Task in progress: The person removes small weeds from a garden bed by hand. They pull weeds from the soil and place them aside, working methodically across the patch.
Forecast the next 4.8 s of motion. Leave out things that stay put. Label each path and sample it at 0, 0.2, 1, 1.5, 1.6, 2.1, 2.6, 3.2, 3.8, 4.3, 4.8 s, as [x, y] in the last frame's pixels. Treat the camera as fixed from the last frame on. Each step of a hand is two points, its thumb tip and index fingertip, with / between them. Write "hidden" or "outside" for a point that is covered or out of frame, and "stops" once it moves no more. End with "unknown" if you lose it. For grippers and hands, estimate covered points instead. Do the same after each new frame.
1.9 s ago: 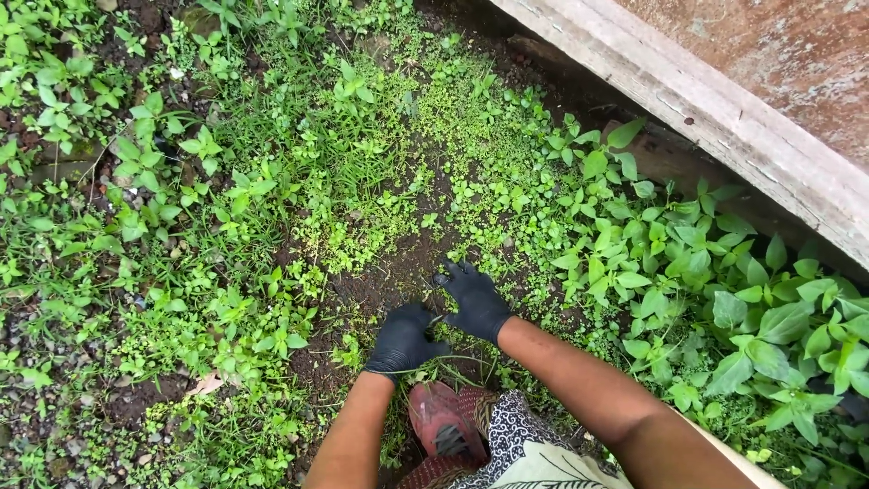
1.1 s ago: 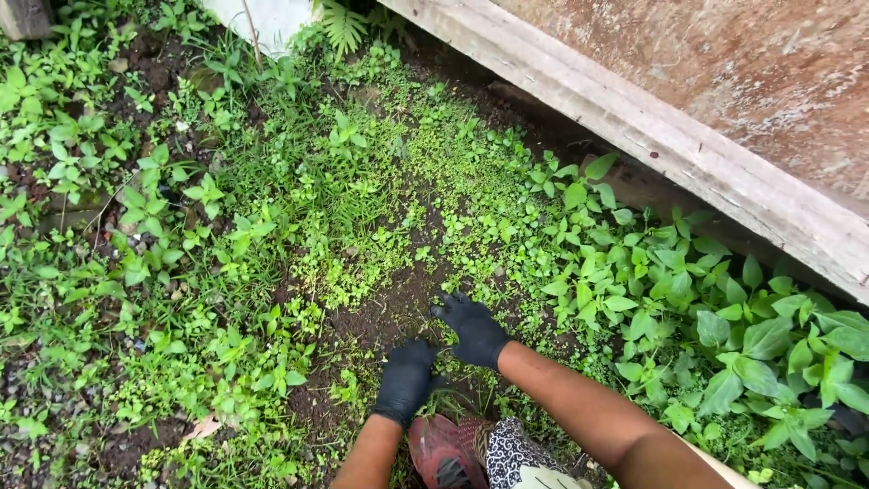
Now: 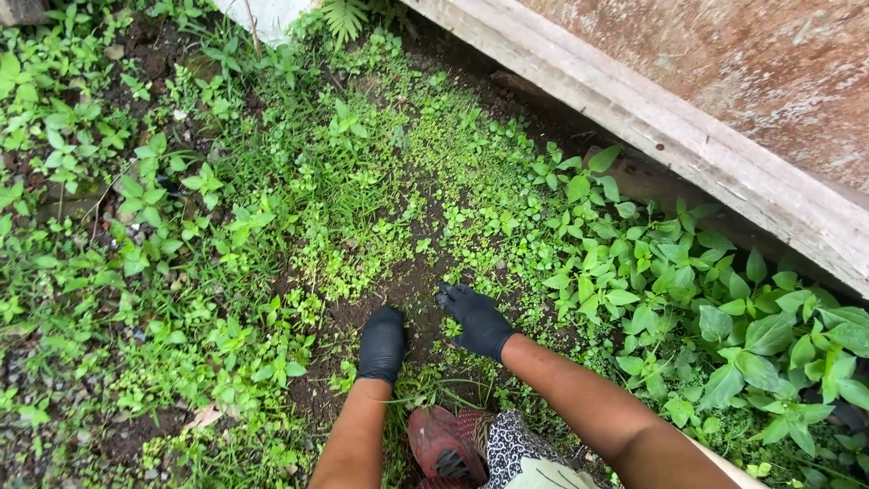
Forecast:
bunch of thin grassy weeds: [418, 386] [433, 392] [448, 388] [435, 390] [438, 379] [419, 385] [421, 385] [431, 378] [400, 392] [400, 392] hidden
left hand: [415, 341]/[414, 334] [453, 375]/[434, 358] [456, 359]/[448, 348] [436, 374]/[435, 361] [432, 372]/[432, 368] [423, 349]/[416, 339] [417, 336]/[416, 331] [434, 377]/[435, 369] [392, 335]/[385, 333] [406, 337]/[399, 335] [447, 335]/[445, 328]

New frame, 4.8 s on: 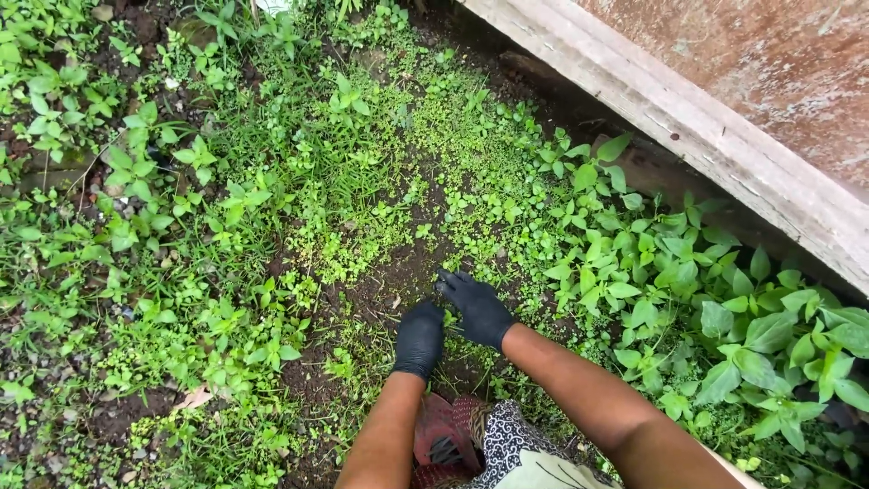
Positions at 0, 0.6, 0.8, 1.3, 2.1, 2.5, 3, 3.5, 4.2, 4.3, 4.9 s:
small leafy green weed: [449, 318] [449, 318] [449, 318] [449, 318] [451, 317] [399, 303] hidden hidden hidden hidden hidden
left hand: [444, 322]/[442, 315] [438, 331]/[438, 328] [423, 325]/[422, 325] [437, 328]/[436, 326] [451, 323]/[448, 311] [396, 315]/[394, 306] [413, 336]/[409, 329] [448, 331]/[447, 318] [453, 343]/[447, 339] [448, 339]/[441, 336] [441, 314]/[440, 311]

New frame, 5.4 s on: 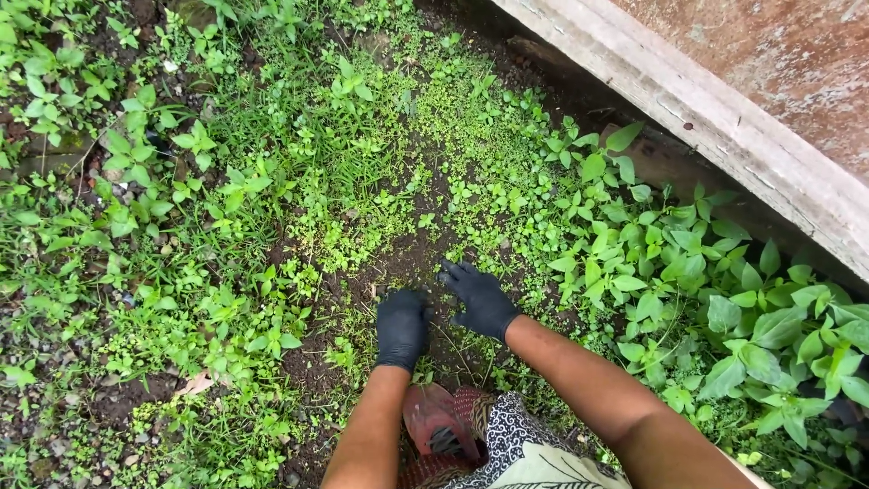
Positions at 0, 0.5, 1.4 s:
left hand: [431, 313]/[427, 305] [413, 301]/[412, 303] [420, 338]/[388, 302]
right hand: [452, 322]/[440, 277] [453, 323]/[437, 275] [439, 313]/[442, 308]

